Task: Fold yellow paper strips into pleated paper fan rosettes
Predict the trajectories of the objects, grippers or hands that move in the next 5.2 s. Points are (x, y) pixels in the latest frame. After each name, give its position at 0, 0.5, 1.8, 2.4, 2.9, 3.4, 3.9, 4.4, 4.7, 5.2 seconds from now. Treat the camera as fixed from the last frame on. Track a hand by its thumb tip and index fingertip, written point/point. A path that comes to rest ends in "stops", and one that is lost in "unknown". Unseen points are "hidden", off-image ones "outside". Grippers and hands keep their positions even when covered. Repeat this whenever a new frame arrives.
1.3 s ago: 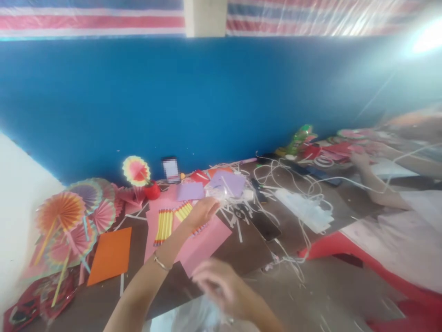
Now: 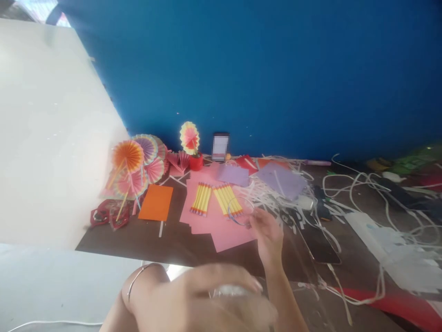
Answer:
thin roll of white double-sided tape: (240, 218) (228, 219) (229, 230) (224, 226) (227, 227) (222, 233) (218, 227) (224, 230) (222, 226) (216, 226)
left hand: (240, 317)/outside (218, 217)/(220, 215) (214, 221)/(220, 211) (221, 231)/(228, 221) (222, 245)/(227, 241) (227, 256)/(230, 242) (222, 241)/(226, 240) (227, 252)/(231, 247) (223, 243)/(228, 244) (221, 244)/(224, 249)
right hand: (251, 217)/(254, 210) (242, 231)/(241, 222) (246, 226)/(245, 222) (235, 225)/(231, 215) (232, 219)/(232, 219) (222, 225)/(224, 227) (220, 224)/(222, 224) (224, 219)/(225, 229) (226, 222)/(225, 221) (226, 240)/(221, 238)

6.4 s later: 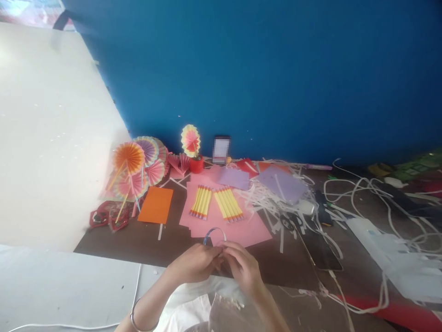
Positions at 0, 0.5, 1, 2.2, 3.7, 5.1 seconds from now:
thin roll of white double-sided tape: (215, 241) (217, 243) (205, 232) (198, 215) hidden (175, 198)
left hand: (218, 259)/(222, 263) (218, 261)/(212, 267) (206, 245)/(203, 253) (202, 225)/(203, 226) (200, 210)/(200, 213) (207, 191)/(203, 182)
right hand: (229, 255)/(222, 253) (238, 244)/(234, 246) (234, 208)/(232, 212) (215, 185)/(213, 188) (211, 210)/(206, 213) (245, 232)/(241, 229)

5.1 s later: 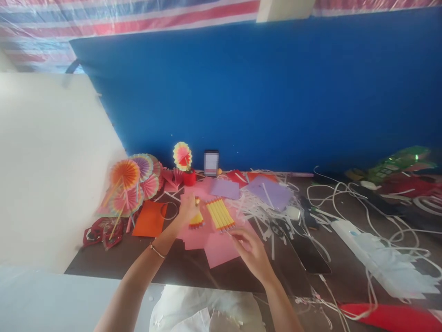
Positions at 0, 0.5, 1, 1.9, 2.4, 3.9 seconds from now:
pleated yellow paper with red edges: (196, 214) (204, 204) (209, 211) (209, 215) (217, 215) (206, 208)
left hand: (199, 202)/(195, 193) (204, 203)/(201, 203) (207, 207)/(209, 204) (198, 206)/(197, 207) (202, 209)/(202, 209) (202, 206)/(206, 208)
right hand: (233, 237)/(229, 235) (227, 225)/(240, 205) (220, 225)/(238, 205) (225, 225)/(236, 207) (238, 221)/(251, 204) (207, 210)/(208, 213)

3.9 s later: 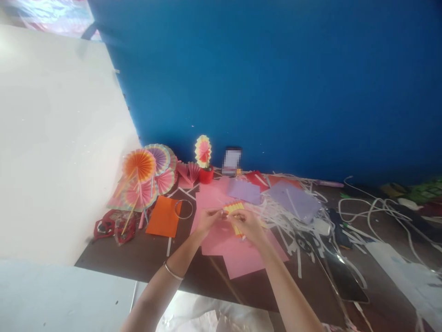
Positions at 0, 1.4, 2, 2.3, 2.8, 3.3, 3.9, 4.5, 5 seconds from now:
right hand: (229, 215)/(229, 219) (226, 213)/(225, 213) (238, 216)/(238, 219) (238, 215)/(238, 218) (230, 212)/(232, 216) (235, 217)/(235, 216) (239, 217)/(237, 217) (235, 215)/(234, 217) (240, 221)/(240, 221)

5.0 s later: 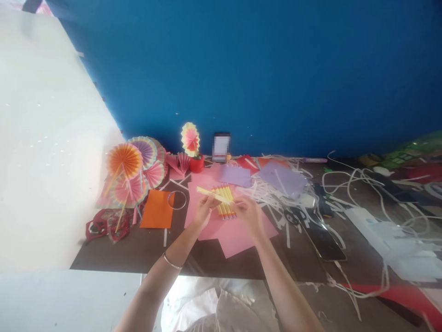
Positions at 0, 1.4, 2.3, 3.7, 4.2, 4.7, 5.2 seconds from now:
pleated yellow paper with red edges: (215, 196) (216, 198) (224, 200) stops
left hand: (213, 195)/(216, 198) (211, 192)/(217, 196) (208, 192)/(208, 193) (222, 202)/(224, 198) (222, 205)/(222, 196) (223, 208)/(223, 194) (222, 202)/(223, 199)
right hand: (232, 204)/(232, 205) (229, 205)/(235, 206) (240, 206)/(241, 204) (229, 204)/(222, 203) (229, 204)/(223, 205) (227, 207)/(226, 212) (235, 200)/(231, 202)

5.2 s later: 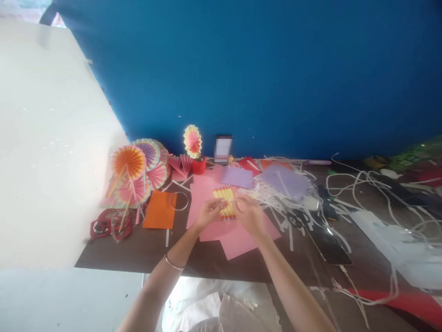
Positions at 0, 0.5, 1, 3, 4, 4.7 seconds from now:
pleated yellow paper with red edges: (228, 203) (232, 198) (233, 199) (207, 203) (213, 209) (216, 214)
pleated yellow paper with red edges: (226, 204) (226, 204) (226, 204) (222, 199) (226, 211) (228, 218)
left hand: (223, 203)/(225, 200) (216, 199)/(217, 198) (213, 199)/(214, 197) (213, 199)/(212, 195) (216, 206)/(221, 201) (220, 213)/(225, 208)
right hand: (237, 201)/(233, 203) (283, 196)/(281, 196) (272, 199)/(277, 187) (230, 207)/(228, 202) (230, 205)/(229, 204) (231, 209)/(234, 212)

